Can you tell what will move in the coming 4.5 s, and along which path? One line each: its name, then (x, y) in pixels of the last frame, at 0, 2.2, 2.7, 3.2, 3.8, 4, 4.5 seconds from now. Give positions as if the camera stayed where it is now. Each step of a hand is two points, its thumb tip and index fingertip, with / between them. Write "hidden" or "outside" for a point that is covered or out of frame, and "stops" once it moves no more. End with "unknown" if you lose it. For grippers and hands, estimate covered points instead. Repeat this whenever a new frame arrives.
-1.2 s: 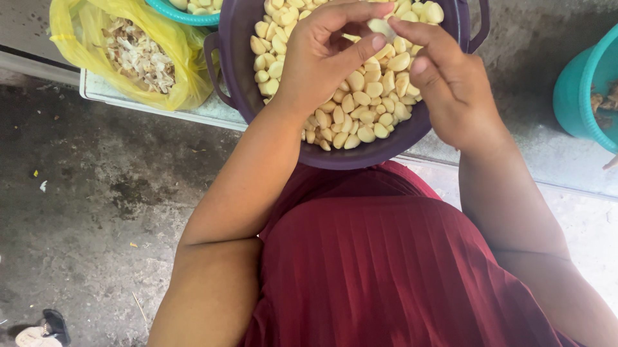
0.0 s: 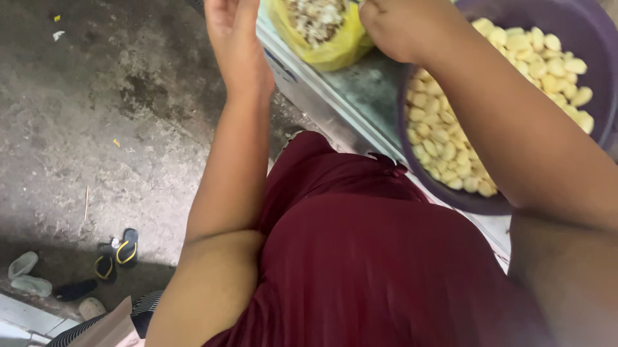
paring knife with orange handle: hidden (591, 160) hidden hidden (555, 142) (557, 143) (564, 153)
garlic clove: hidden hidden (590, 128) (559, 120) stops
right hand: (363, 5)/(370, 9) (570, 182)/(616, 139) (598, 175)/(612, 141) (568, 161)/(585, 128) (548, 166)/(589, 128) (548, 167)/(588, 132) (548, 167)/(594, 131)

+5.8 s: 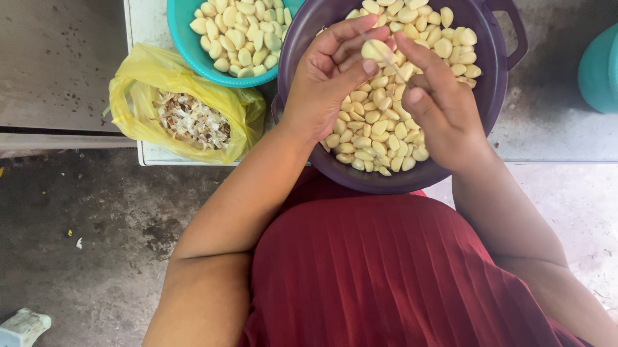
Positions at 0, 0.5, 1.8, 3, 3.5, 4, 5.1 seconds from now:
paring knife with orange handle: (394, 67) (392, 69) (393, 68) (400, 57) (408, 67) (269, 68) (412, 36)
garlic clove: (377, 51) (377, 49) (376, 50) (373, 47) (375, 37) hidden hidden
left hand: (372, 68)/(369, 28) (373, 67)/(370, 27) (372, 65)/(373, 22) (367, 60)/(367, 18) (366, 48)/outside (149, 94)/(134, 82) (267, 33)/(239, 1)
right hand: (410, 90)/(404, 44) (406, 89)/(399, 47) (407, 84)/(401, 47) (415, 72)/(398, 41) (422, 60)/(390, 37) (293, 69)/(273, 61) (412, 61)/(406, 35)

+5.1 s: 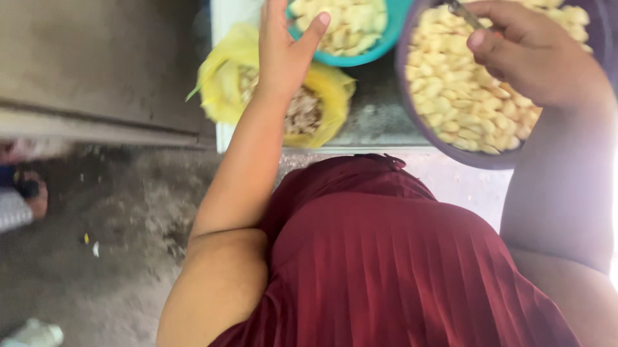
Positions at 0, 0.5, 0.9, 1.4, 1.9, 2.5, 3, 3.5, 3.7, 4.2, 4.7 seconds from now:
paring knife with orange handle: (469, 17) (564, 59) (596, 49) (587, 38) (552, 50) (531, 44) (530, 42) (548, 51) (528, 47) (495, 53) (282, 73)
garlic clove: hidden hidden hidden (514, 12) (512, 25) (511, 43) (505, 40) (503, 36) (508, 38) (459, 55) (258, 137)
left hand: (322, 21)/outside (464, 33)/outside (490, 29)/(496, 5) (512, 19)/(514, 7) (524, 46)/(528, 26) (513, 47)/(513, 31) (501, 47)/(504, 22) (496, 54)/(494, 19) (499, 55)/(500, 6) (451, 70)/(442, 22) (261, 146)/(233, 130)
right hand: (471, 38)/(460, 18) (565, 77)/(570, 38) (592, 70)/(587, 31) (591, 62)/(573, 33) (554, 67)/(562, 20) (544, 63)/(532, 32) (547, 61)/(521, 35) (572, 52)/(531, 27) (550, 68)/(533, 20) (513, 53)/(477, 36) (292, 71)/(280, 63)

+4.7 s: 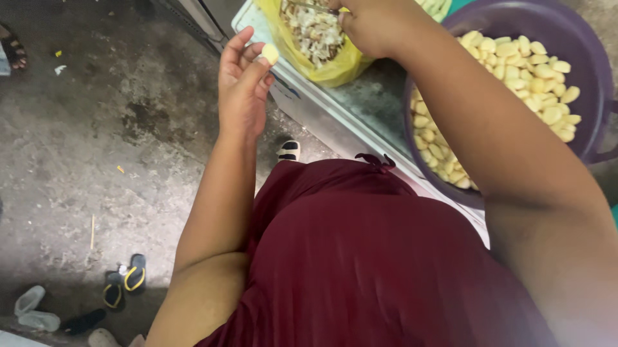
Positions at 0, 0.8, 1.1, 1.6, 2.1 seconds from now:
paring knife with orange handle: (326, 10) (580, 114) outside hidden hidden
left hand: (266, 62)/(250, 32) outside (516, 66)/(525, 33) (551, 87)/(546, 79) (561, 96)/(567, 85)
right hand: (336, 13)/(331, 1) (568, 133)/(579, 102) (604, 166)/outside (598, 173)/(613, 140) (609, 147)/(615, 107)

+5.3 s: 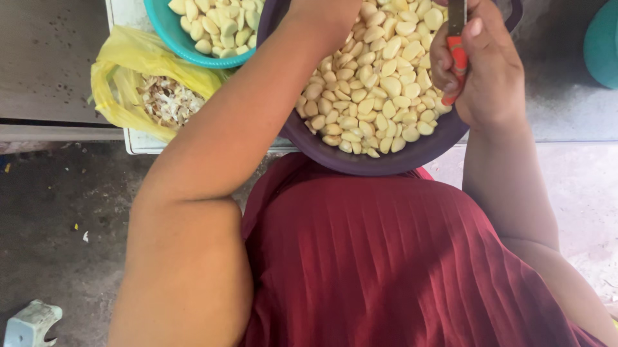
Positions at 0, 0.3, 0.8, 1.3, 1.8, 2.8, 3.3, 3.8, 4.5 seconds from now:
paring knife with orange handle: (457, 39) (448, 35) (401, 32) (368, 45) (402, 35) (322, 52) (199, 88) (214, 79) (230, 69)
garlic clove: hidden hidden hidden (355, 23) (389, 38) (307, 52) (217, 77) (218, 74) (222, 71)
left hand: (338, 14)/(346, 12) (348, 16)/(355, 16) (354, 22)/(353, 5) (351, 40)/(346, 11) (386, 57)/(383, 32) (298, 61)/(296, 42) (213, 85)/(209, 70) (217, 82)/(211, 67) (222, 80)/(216, 65)
right hand: (479, 18)/(444, 14) (467, 22)/(431, 8) (417, 41)/(389, 16) (380, 66)/(370, 20) (421, 60)/(398, 31) (338, 76)/(316, 47) (224, 111)/(202, 81) (232, 99)/(212, 66) (243, 85)/(229, 63)

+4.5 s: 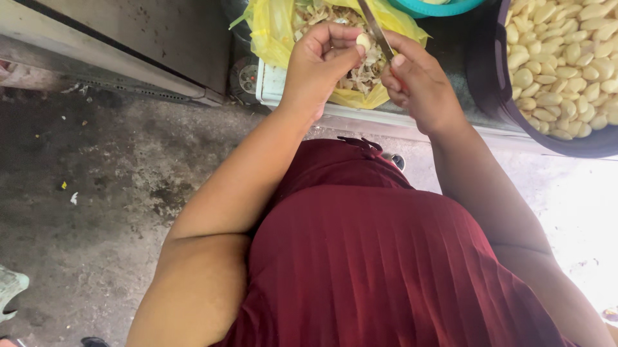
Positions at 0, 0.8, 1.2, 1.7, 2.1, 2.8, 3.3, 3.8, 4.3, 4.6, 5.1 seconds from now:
paring knife with orange handle: (381, 40) (377, 47) (375, 50) (366, 46) (380, 52) (374, 48) (371, 40) (377, 57) (368, 48) (368, 48) (366, 42)
left hand: (360, 52)/(357, 35) (359, 50)/(354, 36) (360, 53)/(358, 39) (360, 50)/(357, 41) (356, 49)/(355, 35) (352, 47)/(347, 37) (352, 46)/(347, 34) (351, 50)/(348, 35) (351, 46)/(344, 40) stops
right hand: (395, 59)/(376, 35) (382, 69)/(371, 33) (386, 62)/(374, 32) (382, 68)/(371, 35) (390, 59)/(369, 38) (384, 61)/(366, 34) (382, 56)/(365, 33) (382, 48)/(361, 25) (380, 59)/(364, 36) stops

